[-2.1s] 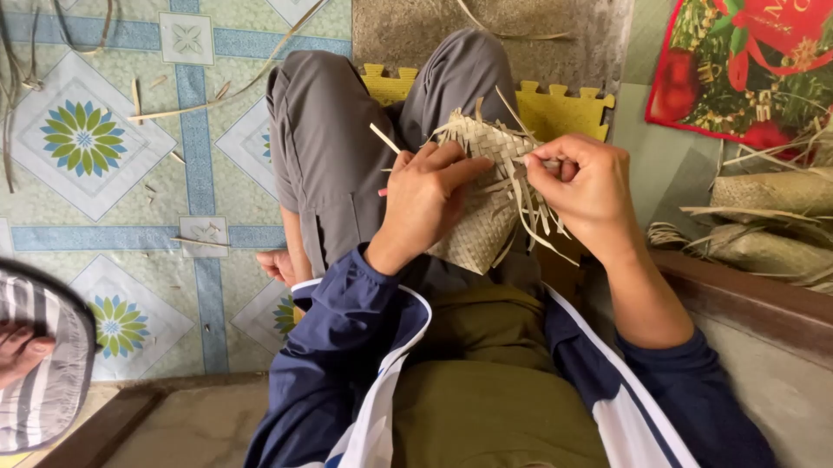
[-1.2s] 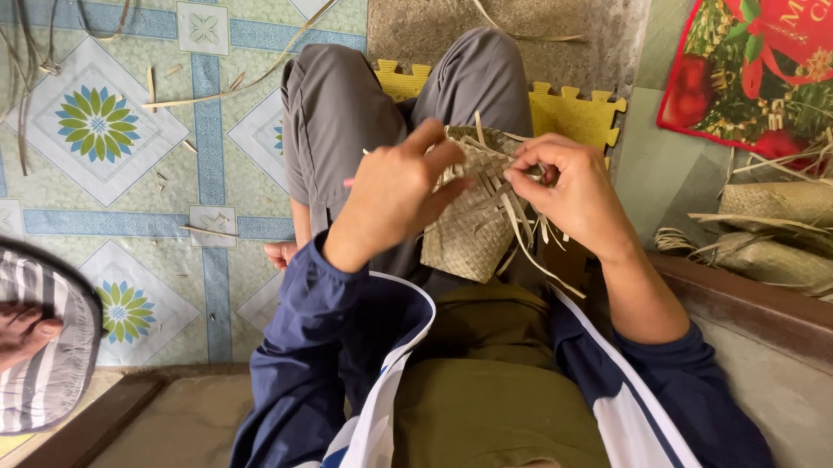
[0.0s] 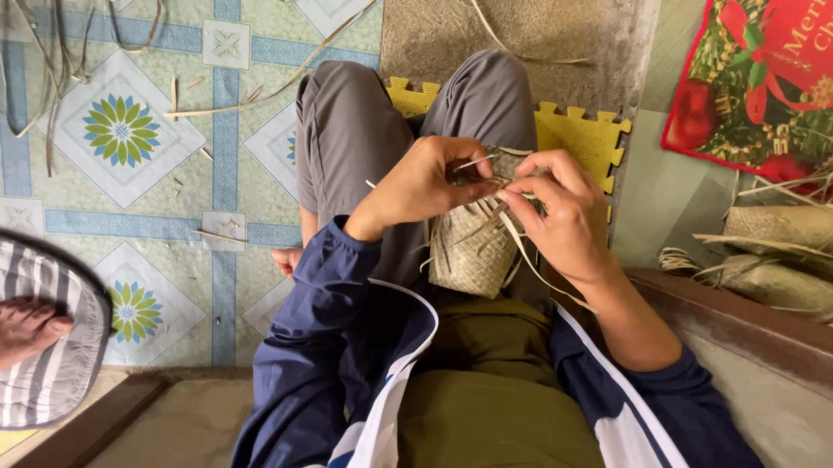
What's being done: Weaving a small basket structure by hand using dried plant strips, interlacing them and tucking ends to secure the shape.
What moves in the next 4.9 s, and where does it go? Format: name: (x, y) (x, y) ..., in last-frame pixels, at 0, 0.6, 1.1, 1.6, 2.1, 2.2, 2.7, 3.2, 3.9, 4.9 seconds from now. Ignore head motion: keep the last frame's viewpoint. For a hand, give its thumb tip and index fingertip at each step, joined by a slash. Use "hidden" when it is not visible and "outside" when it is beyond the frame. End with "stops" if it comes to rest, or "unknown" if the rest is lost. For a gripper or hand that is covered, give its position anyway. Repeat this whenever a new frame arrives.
thin metal pick with pink handle: (458, 168) (454, 165) (455, 164) (385, 200) (412, 182) (418, 179) (444, 162) (439, 161) (436, 160) hidden
left hand: (489, 195)/(489, 183) (488, 191)/(487, 172) (485, 179)/(484, 161) (478, 205)/(492, 194) (480, 197)/(473, 181) (487, 199)/(484, 163) (478, 192)/(472, 188) (477, 190)/(470, 190) (474, 190)/(472, 189) (468, 194)/(469, 198)
right hand: (504, 189)/(516, 195) (492, 195)/(501, 196) (499, 218)/(495, 175) (490, 182)/(499, 165) (486, 192)/(498, 161) (486, 192)/(498, 161) (498, 195)/(506, 192) (489, 193)/(497, 192) (485, 192)/(491, 193) (476, 197)/(480, 197)

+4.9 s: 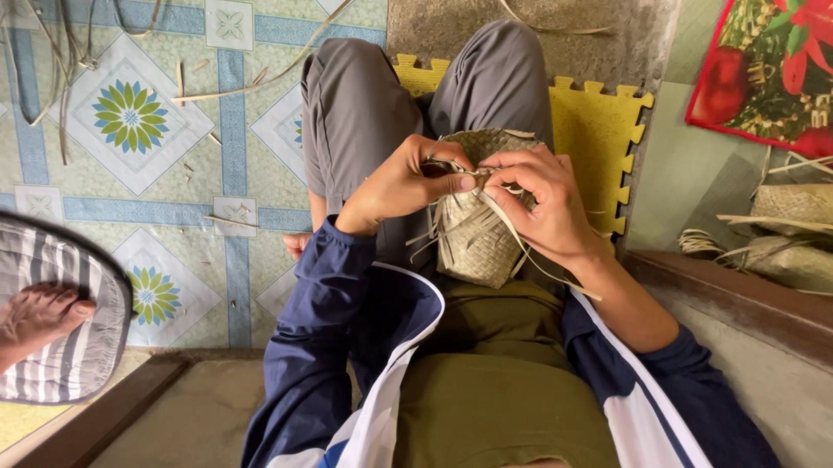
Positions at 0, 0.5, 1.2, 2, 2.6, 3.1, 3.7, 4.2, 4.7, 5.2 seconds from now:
small woven straw basket: (483, 212) (490, 206) (493, 205) (495, 208) (503, 203) (497, 202) (496, 212) stops
left hand: (474, 186)/(475, 189) (471, 208)/(425, 133) (450, 204)/(462, 202) (462, 192)/(473, 188) (495, 184)/(500, 178) (462, 161)/(471, 125) (507, 194)/(519, 184) (512, 173)/(507, 165) (490, 177)/(465, 152) (471, 202)/(470, 196)
right hand: (483, 188)/(487, 188) (510, 181)/(518, 173) (504, 182)/(508, 178) (504, 177)/(504, 177) (504, 182)/(505, 179) (552, 152)/(548, 155) (542, 151)/(533, 155) (529, 178)/(527, 182) (521, 181)/(528, 182) (531, 180)/(532, 181)

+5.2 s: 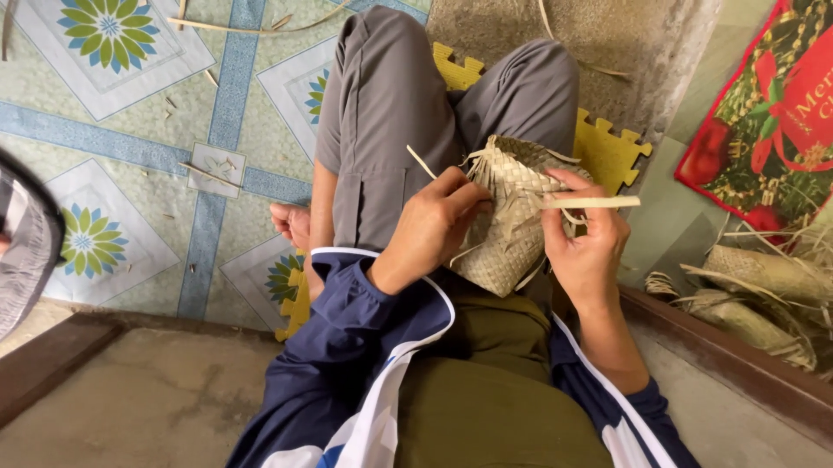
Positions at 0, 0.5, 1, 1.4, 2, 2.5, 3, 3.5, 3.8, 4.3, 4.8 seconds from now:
small woven straw basket: (508, 216) (506, 215) (509, 215) (510, 217) (513, 220) (515, 222) (510, 212) (482, 204) (486, 208) (490, 224) (499, 227)
left hand: (488, 205)/(488, 199) (480, 204)/(483, 200) (466, 205)/(468, 205) (462, 211)/(471, 212) (486, 207)/(491, 207) (541, 194)/(529, 190) (525, 168)/(526, 165) (485, 122)/(487, 134) (483, 117)/(486, 129) (469, 129)/(472, 139) (497, 172)/(492, 180)
right hand: (551, 195)/(553, 197) (542, 196)/(544, 199) (543, 194)/(549, 199) (534, 199)/(544, 202) (531, 197)/(542, 198) (546, 191)/(552, 197) (529, 171)/(539, 176) (485, 165)/(509, 127) (483, 167)/(496, 139) (494, 179)/(502, 175) (519, 188)/(524, 183)

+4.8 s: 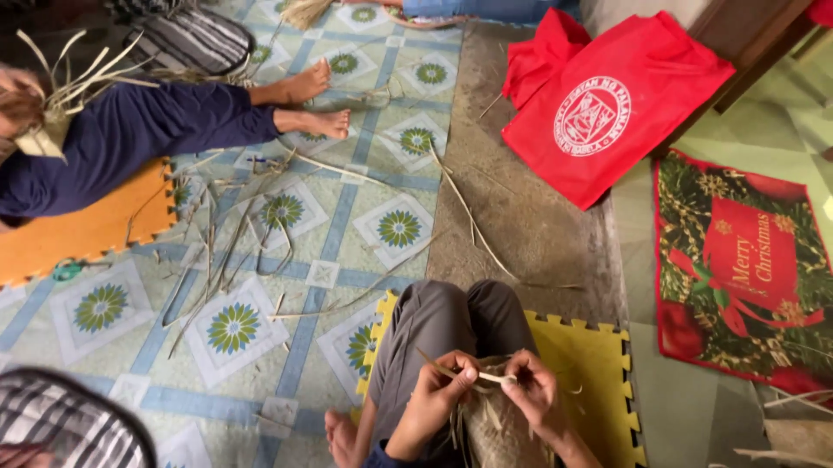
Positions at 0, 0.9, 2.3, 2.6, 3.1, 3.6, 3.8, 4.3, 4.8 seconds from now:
small woven straw basket: (497, 419) (501, 405) (485, 402) (491, 410) (481, 399) (480, 417) (481, 415) (476, 408) (478, 400)
left hand: (475, 371)/(475, 378) (475, 359)/(475, 362) (466, 366)/(468, 365) (476, 358)/(472, 354) (459, 360)/(440, 340) (473, 368)/(459, 359) (477, 371)/(467, 357) (472, 371)/(468, 367) (476, 374)/(471, 369)
right hand: (506, 385)/(508, 381) (490, 361)/(490, 360) (483, 376)/(482, 368) (482, 368)/(481, 362) (484, 356)/(485, 354) (493, 368)/(490, 358) (490, 362)/(492, 360) (482, 362)/(487, 358) (490, 360)/(496, 360)

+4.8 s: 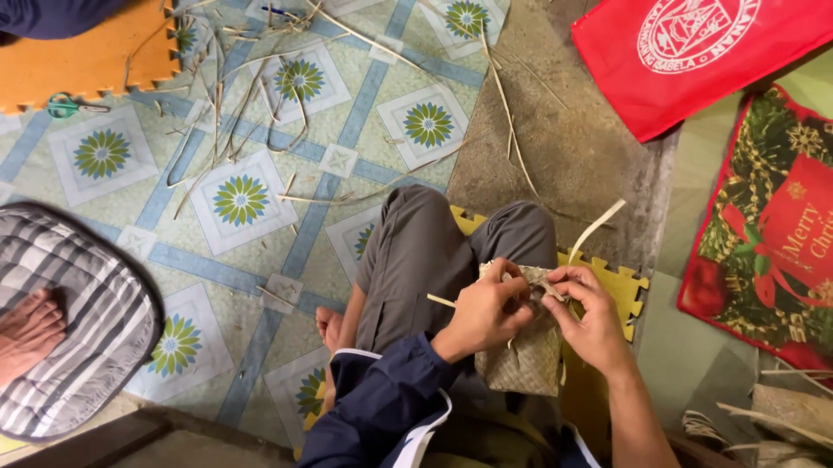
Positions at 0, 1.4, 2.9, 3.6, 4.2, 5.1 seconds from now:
small woven straw basket: (521, 335) (529, 323) (512, 313) (513, 324) (509, 327) (516, 312)
left hand: (525, 310)/(521, 303) (523, 295)/(525, 276) (467, 301)/(494, 279) (506, 314)/(489, 255) (494, 282)/(491, 278) (501, 284)/(499, 278)
right hand: (542, 297)/(549, 298) (573, 286)/(579, 285) (524, 274)/(529, 275) (522, 286)/(521, 282) (508, 293)/(514, 288) (504, 313)/(513, 305)

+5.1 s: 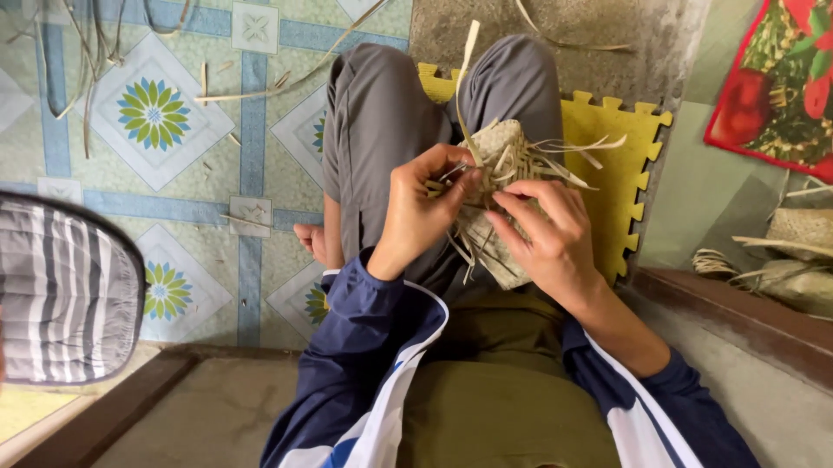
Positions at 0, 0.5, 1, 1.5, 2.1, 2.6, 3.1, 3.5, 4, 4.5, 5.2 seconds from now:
small woven straw basket: (501, 205) (504, 195) (517, 198) (490, 227) (500, 216) (507, 207) (498, 196) (499, 208) (489, 217) stops
left hand: (479, 175)/(476, 168) (485, 177)/(482, 170) (475, 170)/(474, 160) (470, 205)/(471, 171) (485, 226)/(484, 201) (478, 230)/(466, 208) (498, 227)/(485, 211) (489, 221)/(481, 214) (478, 192)/(459, 165) (483, 219)/(482, 213) (457, 237)/(452, 232)
right hand: (487, 207)/(497, 197) (488, 210)/(491, 214) (458, 263)/(460, 264) (492, 198)/(503, 191) (509, 222)/(494, 171) (516, 238)/(501, 172) (511, 217)/(517, 131) (508, 214)/(564, 110) (508, 196)/(506, 174) (482, 194)/(476, 184) (460, 190)/(453, 184)

